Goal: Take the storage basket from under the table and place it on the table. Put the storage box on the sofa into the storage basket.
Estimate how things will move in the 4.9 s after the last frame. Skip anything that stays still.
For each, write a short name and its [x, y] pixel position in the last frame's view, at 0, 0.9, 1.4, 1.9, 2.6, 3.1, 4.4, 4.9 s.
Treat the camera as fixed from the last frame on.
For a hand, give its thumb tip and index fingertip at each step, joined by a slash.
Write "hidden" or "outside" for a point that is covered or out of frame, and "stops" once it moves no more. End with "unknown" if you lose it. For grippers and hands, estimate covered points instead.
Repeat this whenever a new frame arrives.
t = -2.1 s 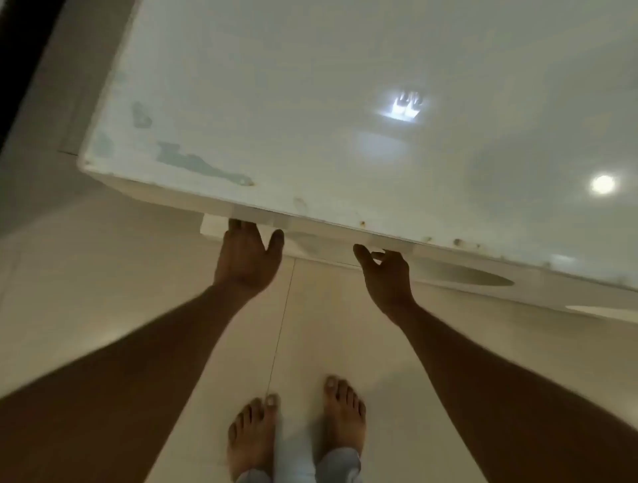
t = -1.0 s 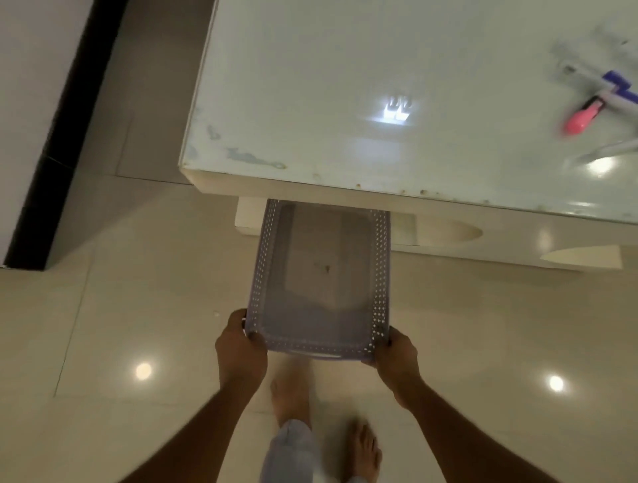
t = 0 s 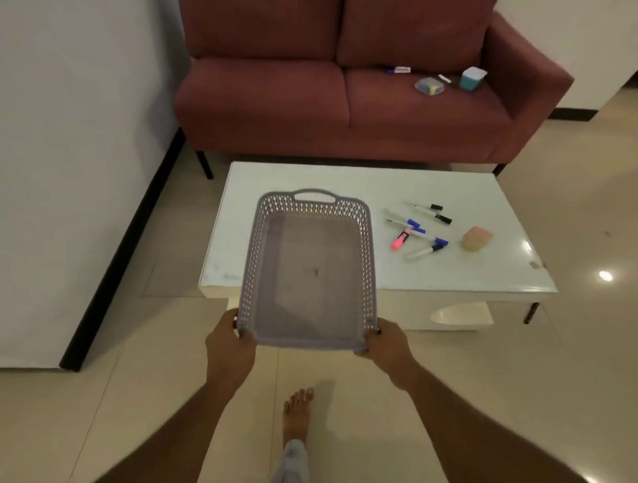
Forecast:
gray perforated storage basket: [310, 271] [298, 223] [295, 218] stops
left hand: [243, 332]/[248, 312] [259, 239]/[253, 233] [296, 248]/[292, 236] [521, 263]/[514, 251] outside outside [550, 40]/[537, 40] [472, 37]/[461, 38]
right hand: [365, 337]/[357, 333] [333, 242]/[328, 244] [344, 257]/[353, 251] [611, 276]/[609, 259] outside outside [560, 35]/[543, 34] [483, 37]/[477, 41]

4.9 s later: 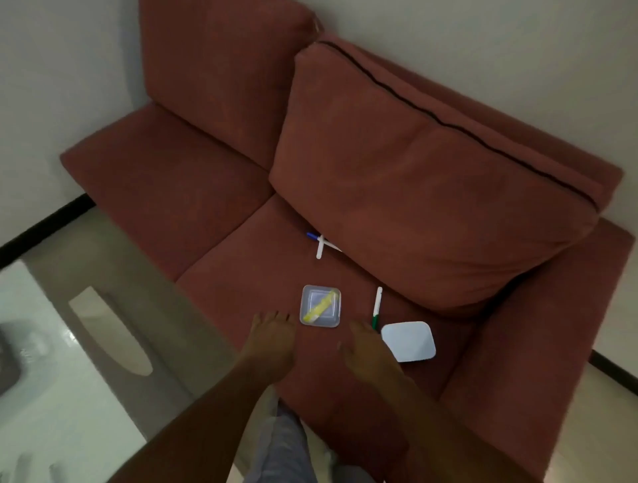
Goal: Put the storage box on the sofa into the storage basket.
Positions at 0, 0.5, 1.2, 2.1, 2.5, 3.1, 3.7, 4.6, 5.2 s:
teal box with white lid: [409, 342] [409, 342] [397, 354] [370, 356] [369, 343] [249, 271] outside outside outside
clear square box with gray-blue lid: [320, 306] [320, 306] [320, 306] [328, 317] [317, 320] [191, 295] outside outside outside
left hand: [290, 340]/[294, 317] [355, 323]/[353, 319] [380, 346]/[377, 345] [335, 312]/[315, 316] [317, 327]/[306, 319] [176, 295]/[173, 293] outside outside outside
right hand: [341, 345]/[346, 334] [396, 330]/[412, 323] [397, 343]/[413, 344] [372, 345]/[380, 352] [372, 327]/[370, 334] [242, 252]/[243, 263] outside outside outside

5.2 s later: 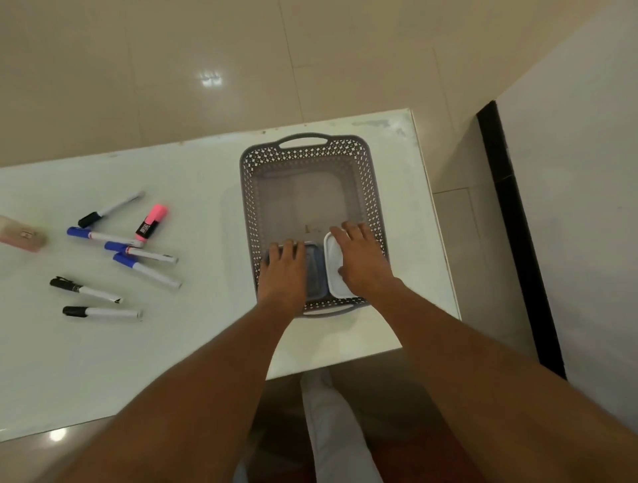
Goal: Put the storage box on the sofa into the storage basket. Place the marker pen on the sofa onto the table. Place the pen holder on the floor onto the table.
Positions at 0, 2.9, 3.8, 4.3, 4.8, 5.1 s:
white marker with blue cap: hidden outside outside outside [26, 321] [26, 321]
white marker with green cap: hidden outside outside outside [32, 341] [32, 341]
left hand: [297, 288]/[298, 240] outside outside outside outside outside
right hand: [342, 269]/[334, 226] outside outside outside [35, 342]/[66, 331] outside/[16, 368]

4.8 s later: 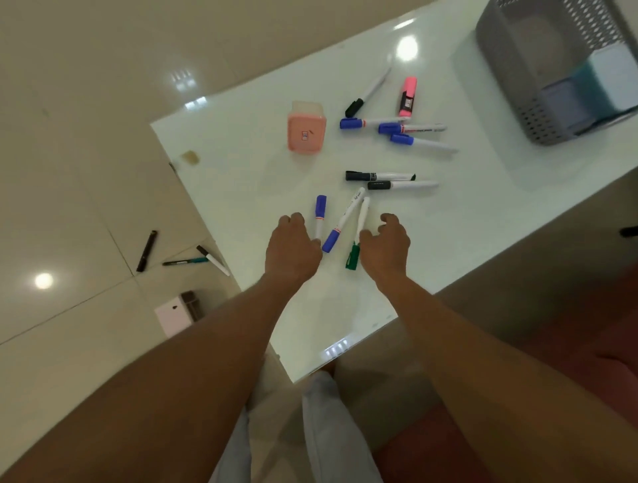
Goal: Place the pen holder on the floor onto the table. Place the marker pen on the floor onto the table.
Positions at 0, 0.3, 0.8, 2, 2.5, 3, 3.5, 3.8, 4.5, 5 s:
pink compartmented pen holder: [179, 314] [179, 314] [179, 314] [165, 325] [98, 304] [235, 193] [269, 189] stops
all-black marker: [147, 251] [147, 251] [147, 251] [147, 251] [147, 251] [147, 251] [146, 251] [146, 251] [145, 250] [173, 251]
white marker with black cap: [213, 260] [213, 260] [213, 260] [213, 260] [213, 260] [213, 260] [213, 260] [213, 260] [207, 257] [187, 277]
left hand: [317, 238]/[302, 228] [299, 273]/[290, 259] [78, 359]/[82, 354] [146, 305]/[148, 307] [48, 274]/[47, 288] [177, 199]/[182, 192] [178, 194]/[197, 183] [79, 233]/[75, 238] [151, 249]/[141, 240] [173, 251]/[172, 251]
right hand: [367, 229]/[380, 217] [348, 270]/[361, 257] [148, 359]/[152, 357] [177, 321]/[178, 326] [69, 326]/[98, 315] [273, 191]/[275, 174] [292, 205]/[311, 194] [144, 274]/[139, 257] [211, 270]/[221, 259] [183, 269]/[179, 274]

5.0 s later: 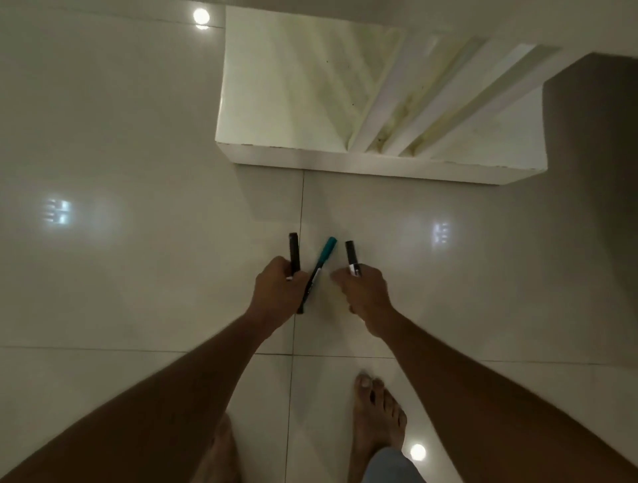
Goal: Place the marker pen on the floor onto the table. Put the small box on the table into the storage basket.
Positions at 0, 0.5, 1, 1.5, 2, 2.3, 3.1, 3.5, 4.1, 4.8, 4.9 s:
all-black marker: [296, 271] [288, 300] [309, 310] [309, 351] hidden hidden outside stops
white marker with black cap: [354, 271] [351, 280] [348, 313] [385, 385] hidden hidden outside stops
thin black and teal pen: [318, 267] [324, 305] [328, 322] [347, 391] hidden hidden outside stops
left hand: [300, 269]/[296, 272] [295, 299]/[300, 298] [311, 320]/[310, 325] [338, 376]/[333, 364] unknown
right hand: [334, 274]/[337, 283] [348, 282]/[345, 285] [322, 316]/[329, 323] [356, 360]/[346, 371] unknown

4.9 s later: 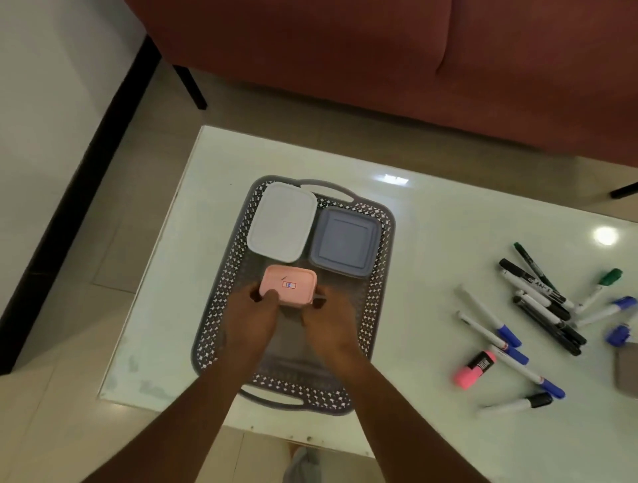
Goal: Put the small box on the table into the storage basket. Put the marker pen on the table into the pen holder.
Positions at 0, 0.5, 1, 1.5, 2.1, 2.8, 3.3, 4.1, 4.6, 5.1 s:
white marker with blue cap: [625, 328] [625, 328] [625, 328] [625, 328] [625, 328] [620, 329] outside outside stops
white marker with blue cap: [605, 313] [605, 313] [605, 313] [605, 313] [605, 313] [617, 309] outside outside outside outside
pink compartmented pen holder: [628, 369] [628, 369] [628, 369] [628, 369] outside outside stops
small box with pink lid: [288, 285] [257, 273] [290, 283] hidden hidden hidden hidden hidden hidden hidden
left hand: [273, 294]/[279, 289] [267, 293]/[270, 284] [430, 320]/[443, 324] outside outside [624, 327]/[619, 307] outside outside outside outside
right hand: [303, 308]/[295, 291] [264, 306]/[261, 288] [433, 333]/[429, 315] outside outside outside/[626, 316] outside outside outside outside

